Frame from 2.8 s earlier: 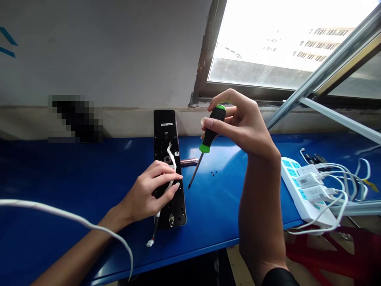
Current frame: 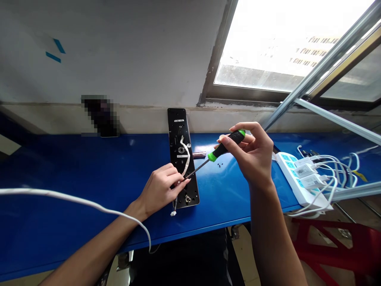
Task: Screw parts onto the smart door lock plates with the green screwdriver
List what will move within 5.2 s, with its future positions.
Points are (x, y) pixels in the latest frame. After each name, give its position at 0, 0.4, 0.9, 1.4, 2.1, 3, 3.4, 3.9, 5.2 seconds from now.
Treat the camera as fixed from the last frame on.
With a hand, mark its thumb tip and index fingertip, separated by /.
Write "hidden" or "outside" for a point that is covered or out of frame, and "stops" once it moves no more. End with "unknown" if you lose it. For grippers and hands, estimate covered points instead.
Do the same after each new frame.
green and black screwdriver: (215, 154) (213, 155) (216, 155) (215, 156) (214, 157) (230, 186) (223, 183) (223, 193) (224, 204)
small black screw: (184, 179) (184, 180) (184, 179) (184, 180) (184, 181) (201, 206) (200, 202) (201, 208) (204, 218)
left hand: (188, 180)/(183, 186) (188, 182)/(182, 188) (189, 182)/(185, 186) (190, 184)/(185, 186) (191, 183)/(187, 187) (190, 210)/(199, 189) (191, 207)/(199, 189) (174, 193)/(177, 168) (193, 205)/(186, 166)
right hand: (222, 140)/(231, 132) (219, 145)/(227, 132) (223, 140)/(231, 132) (223, 142)/(232, 127) (212, 159)/(239, 125) (220, 191)/(252, 163) (211, 193)/(235, 165) (231, 196)/(241, 172) (237, 198)/(233, 185)

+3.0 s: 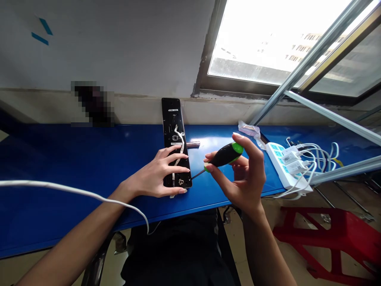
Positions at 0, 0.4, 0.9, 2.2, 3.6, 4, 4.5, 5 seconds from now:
green and black screwdriver: (217, 160) (210, 160) (210, 166) (209, 172) (208, 170) (207, 173) (208, 170) (205, 175)
small black screw: (190, 179) (189, 177) (190, 180) (191, 185) (187, 183) (188, 184) (189, 184) (188, 188)
left hand: (183, 192)/(192, 173) (183, 189)/(192, 173) (167, 177)/(170, 154) (186, 187)/(180, 153) (184, 186)/(183, 159) stops
right hand: (209, 168)/(235, 136) (201, 171)/(220, 140) (218, 171)/(224, 144) (221, 168)/(216, 154) (232, 166)/(223, 148) (224, 169)/(219, 153) (228, 165)/(219, 147) (219, 173)/(213, 157)

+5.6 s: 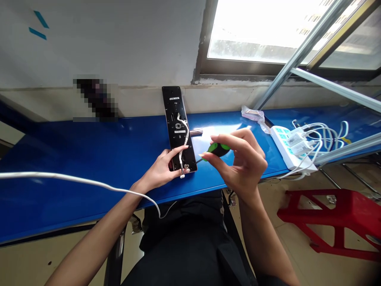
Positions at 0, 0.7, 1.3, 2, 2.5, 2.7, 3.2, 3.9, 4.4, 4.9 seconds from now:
green and black screwdriver: (214, 150) (212, 151) (213, 151) (243, 137) (248, 128) (245, 125) (248, 125) (218, 130) (209, 131) (201, 130)
small black screw: hidden hidden hidden hidden hidden hidden (213, 140) (185, 145) (180, 147) (178, 153)
left hand: (189, 170)/(186, 146) (189, 170)/(186, 146) (188, 169)/(186, 146) (193, 141)/(200, 131) (208, 142)/(213, 141) (211, 143)/(216, 140) (213, 142)/(214, 139) (185, 152)/(188, 147) (182, 152)/(183, 151) (181, 158)/(178, 161)
right hand: (206, 153)/(213, 136) (211, 160)/(211, 137) (206, 158)/(214, 138) (230, 141)/(267, 115) (239, 130)/(262, 112) (238, 126)/(257, 111) (238, 127)/(262, 111) (211, 131)/(244, 107) (203, 133)/(237, 106) (191, 142)/(213, 105)

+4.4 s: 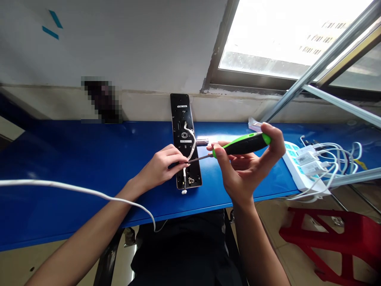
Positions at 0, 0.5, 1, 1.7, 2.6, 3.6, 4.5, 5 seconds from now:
green and black screwdriver: (224, 150) (216, 149) (208, 151) (203, 163) (191, 179) (193, 174) (193, 175) (187, 183)
small black screw: (188, 162) (185, 169) (179, 173) (180, 184) (170, 198) (176, 194) (176, 194) hidden
left hand: (188, 166)/(189, 164) (187, 173)/(183, 174) (180, 176)/(179, 176) (171, 185)/(186, 182) (171, 180)/(183, 175) (179, 174)/(177, 171) (179, 174)/(177, 169) (181, 175)/(174, 162)
right hand: (216, 151)/(261, 128) (202, 159)/(234, 124) (201, 163)/(223, 124) (196, 174)/(216, 140) (206, 177)/(197, 156) (209, 170)/(198, 152) (201, 174)/(195, 157) (186, 187)/(175, 174)

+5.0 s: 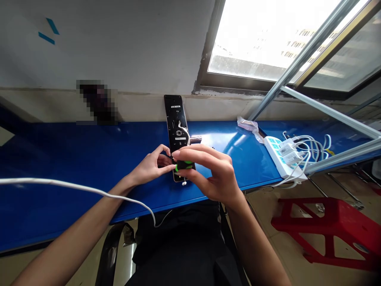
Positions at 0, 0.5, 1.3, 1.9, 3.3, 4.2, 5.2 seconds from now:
green and black screwdriver: (183, 165) (182, 161) (185, 158) (214, 146) (236, 134) (232, 130) (216, 132)
small black screw: hidden hidden hidden hidden hidden (207, 149) (186, 150)
left hand: (177, 168)/(170, 158) (175, 166)/(173, 161) (176, 167)/(172, 160) (178, 167)/(172, 162) (207, 151)/(212, 152) (205, 150)/(205, 152) (185, 158)/(187, 153)
right hand: (182, 171)/(173, 157) (177, 166)/(173, 153) (185, 164)/(183, 141) (213, 145)/(234, 125) (234, 133)/(248, 121) (229, 130)/(241, 117) (216, 129)/(236, 109)

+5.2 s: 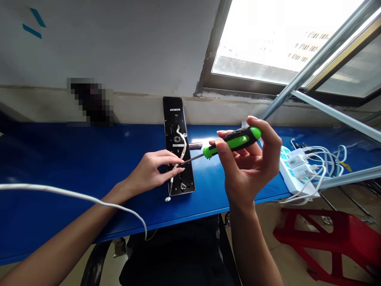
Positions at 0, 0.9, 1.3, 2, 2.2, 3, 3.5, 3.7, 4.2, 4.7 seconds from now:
green and black screwdriver: (219, 148) (211, 149) (208, 150) (206, 150) (205, 150) (204, 145) (204, 145) (191, 145) (174, 147) (178, 142)
small black screw: (182, 164) (173, 165) (174, 166) (173, 168) (173, 168) (173, 167) (172, 165) (167, 163) (159, 163) (160, 163)
left hand: (182, 169)/(185, 164) (176, 170)/(173, 170) (175, 170)/(172, 171) (175, 172)/(173, 171) (175, 172)/(172, 173) (176, 171)/(173, 171) (169, 159)/(171, 159) (165, 162)/(165, 159) (165, 163)/(168, 161) (169, 169)/(167, 161)
right hand: (219, 143)/(247, 121) (212, 144)/(240, 123) (206, 147)/(235, 124) (204, 146)/(230, 123) (202, 146)/(229, 124) (198, 146)/(228, 117) (199, 149)/(229, 117) (186, 151)/(205, 118) (172, 152)/(177, 120) (183, 143)/(186, 117)

